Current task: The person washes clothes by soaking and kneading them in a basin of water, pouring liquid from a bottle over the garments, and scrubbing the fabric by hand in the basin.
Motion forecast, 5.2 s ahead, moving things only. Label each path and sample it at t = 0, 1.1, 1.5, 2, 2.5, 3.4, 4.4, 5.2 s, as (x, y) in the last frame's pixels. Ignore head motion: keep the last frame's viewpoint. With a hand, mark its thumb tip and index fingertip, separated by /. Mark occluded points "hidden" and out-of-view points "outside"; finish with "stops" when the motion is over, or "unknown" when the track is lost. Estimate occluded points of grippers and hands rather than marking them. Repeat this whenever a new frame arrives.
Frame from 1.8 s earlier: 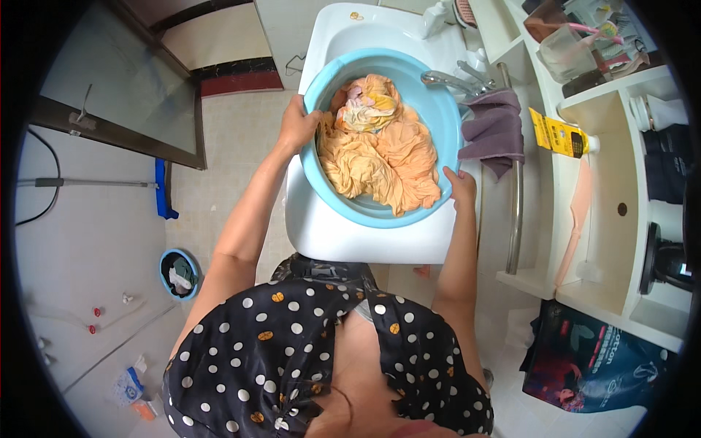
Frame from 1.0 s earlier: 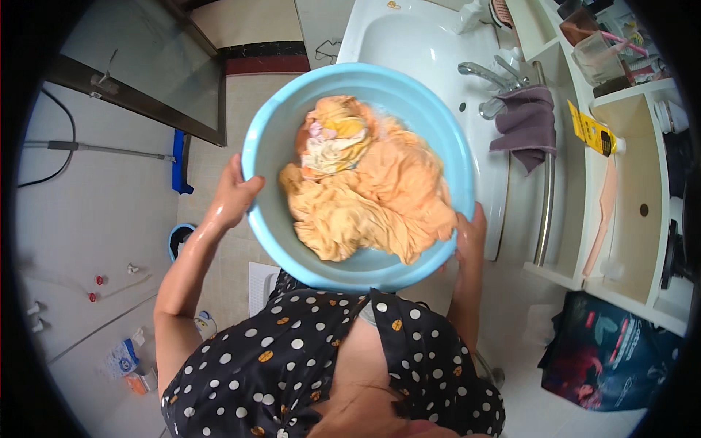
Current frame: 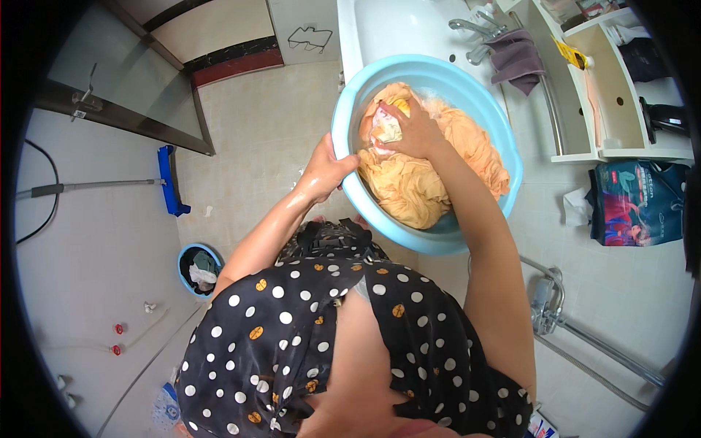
wet orange clothes: (427, 170) (434, 158) (434, 162) (437, 159) (430, 158) (434, 169) (436, 172) (437, 158)
white and yellow patterned garment: (391, 122) (380, 143) (390, 148) (382, 145) (386, 134) (394, 162) (390, 151) (388, 165)
left hand: (357, 164)/(352, 144) (358, 154)/(351, 142) (360, 151)/(355, 141) (360, 151)/(356, 137) (360, 144)/(354, 131) (358, 151)/(351, 138) (361, 149)/(356, 134) (361, 139)/(354, 127)
right hand: (384, 142)/(386, 104) (372, 142)/(376, 133) (390, 153)/(393, 136) (370, 142)/(386, 135) (386, 113)/(403, 92) (375, 132)/(387, 130) (395, 140)/(394, 133) (394, 167)/(401, 165)

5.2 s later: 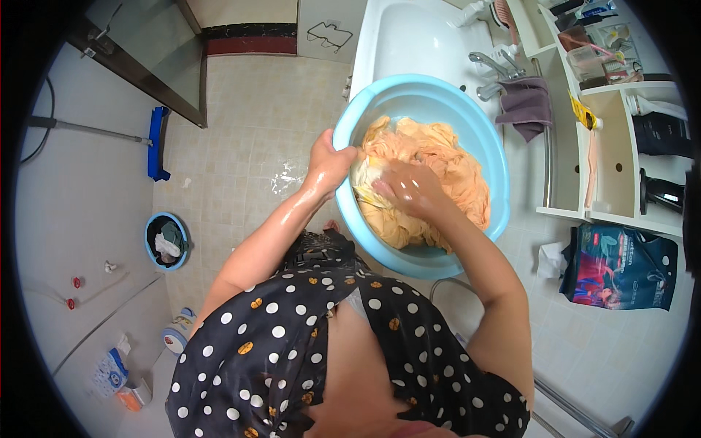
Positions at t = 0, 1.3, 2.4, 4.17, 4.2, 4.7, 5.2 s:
white and yellow patterned garment: (375, 180) (424, 106) (396, 135) (394, 156) (396, 155) (393, 126) (392, 153)
left hand: (354, 148)/(351, 134) (360, 146)/(358, 135) (358, 153)/(353, 142) (356, 153)/(353, 143) (356, 153)/(353, 144) (353, 160)/(350, 148) (356, 155)/(354, 143)
right hand: (381, 183)/(388, 183) (463, 110)/(458, 105) (397, 130)/(406, 118) (395, 135)/(406, 122) (400, 138)/(415, 120) (373, 143)/(380, 141) (405, 132)/(425, 107)

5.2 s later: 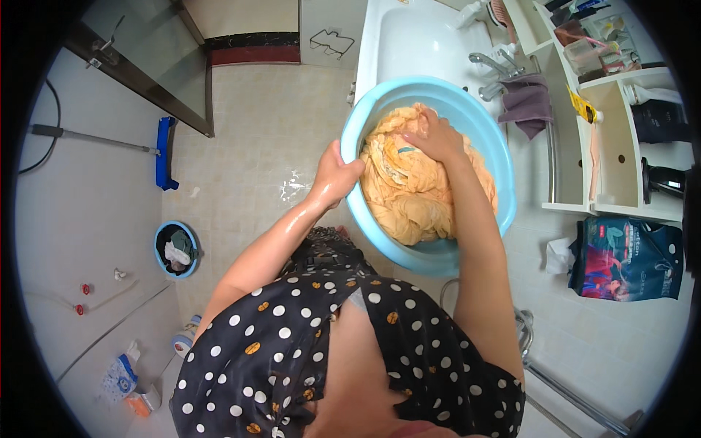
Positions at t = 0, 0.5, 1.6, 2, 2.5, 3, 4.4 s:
white and yellow patterned garment: (394, 157) (386, 178) (394, 161) (396, 159) (377, 172) (386, 161) (391, 163)
right hand: (406, 135)/(424, 109) (385, 151)/(390, 147) (413, 139)/(420, 145) (396, 118)/(409, 105) (377, 187)/(381, 178) (391, 116)/(392, 126) (415, 113)/(422, 120)

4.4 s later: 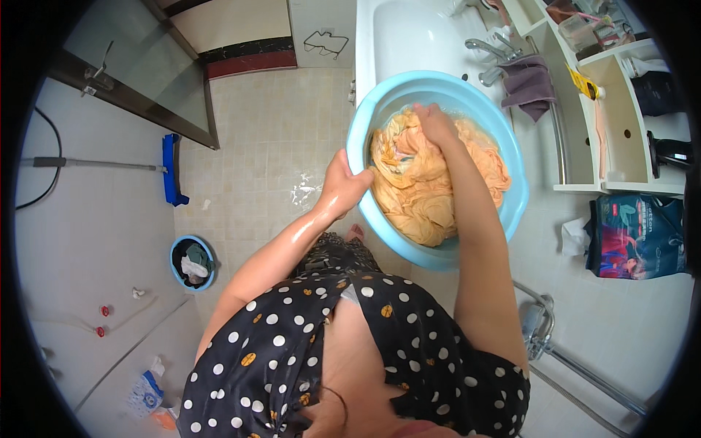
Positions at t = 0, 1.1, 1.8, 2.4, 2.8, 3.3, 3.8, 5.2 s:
wet orange clothes: (432, 178) (441, 181) (421, 142) (410, 139) (429, 176) stops
clear bottle with red and white label: hidden outside outside outside (567, 342) (521, 178) (503, 163) (514, 165)
white bottle cap: hidden hidden hidden hidden (541, 241) (484, 88) (404, 73) (417, 81)
left hand: (369, 168)/(363, 154) (370, 166)/(356, 115) (388, 115)/(382, 108) (385, 112)/(384, 112) (515, 166)/(528, 143) (497, 89)/(484, 90) (420, 66)/(408, 79) (435, 87)/(428, 79)
right hand: (417, 104)/(425, 110) (445, 223)/(463, 199) outside outside (515, 307)/(548, 296) (506, 179)/(528, 165) (501, 143)/(497, 128) (517, 156)/(519, 144)

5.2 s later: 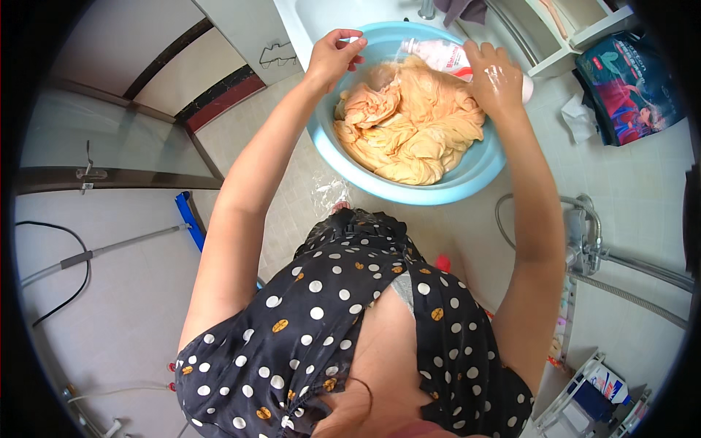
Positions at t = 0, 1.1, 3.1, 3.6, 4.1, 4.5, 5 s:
clear bottle with red and white label: (458, 62) (466, 74) (554, 437) (580, 423) hidden hidden hidden
white bottle cap: (349, 43) (425, 31) hidden hidden hidden hidden hidden
left hand: (366, 39)/(360, 36) (428, 28)/(429, 26) (399, 94)/(404, 70) (354, 116)/(354, 78) (329, 112)/(321, 100) (322, 116)/(313, 105) (326, 116)/(316, 112)
right hand: (479, 64)/(473, 50) (463, 107)/(484, 81) (558, 428)/(561, 433) (482, 174)/(490, 152) (379, 89)/(377, 69) (357, 118)/(350, 87) (362, 107)/(367, 92)

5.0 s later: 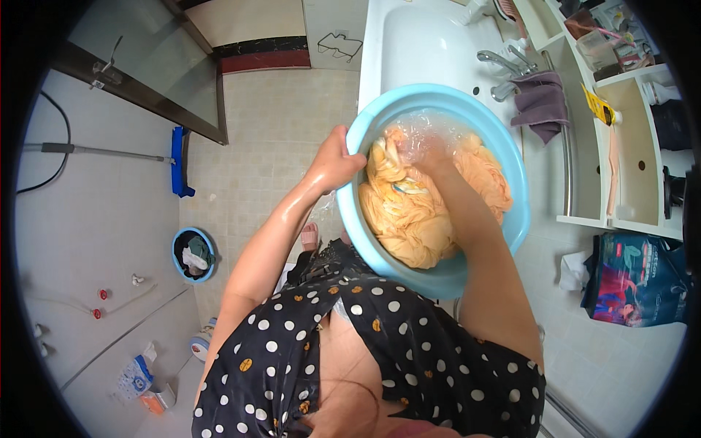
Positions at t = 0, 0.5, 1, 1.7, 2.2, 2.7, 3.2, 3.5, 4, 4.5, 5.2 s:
wet orange clothes: (425, 197) (427, 203) (430, 193) (429, 212) (425, 206) (426, 204) (425, 209) (425, 206) (423, 204) (433, 213) (425, 207)
white and yellow patterned garment: (394, 177) (394, 170) (395, 163) (391, 175) (388, 184) (391, 183) (430, 157) (392, 184) (387, 184) (484, 148) (449, 168)
left hand: (358, 154)/(350, 142) (363, 149)/(353, 137) (363, 154)/(352, 144) (364, 160)/(356, 147) (357, 172)/(349, 160) (359, 174)/(352, 163) (357, 175)/(351, 162) (355, 177)/(350, 164) (355, 177)/(349, 165) (358, 178)/(352, 166) (360, 174)/(355, 163)
right hand: (393, 153)/(403, 139) (398, 209)/(403, 197) (407, 135)/(412, 135) (409, 205)/(421, 185) (409, 161)/(414, 161) (445, 165)/(457, 147) (414, 185)/(420, 182) (424, 151)/(429, 155) (422, 152)/(440, 136) (506, 151)/(505, 137) (438, 192)/(454, 183)

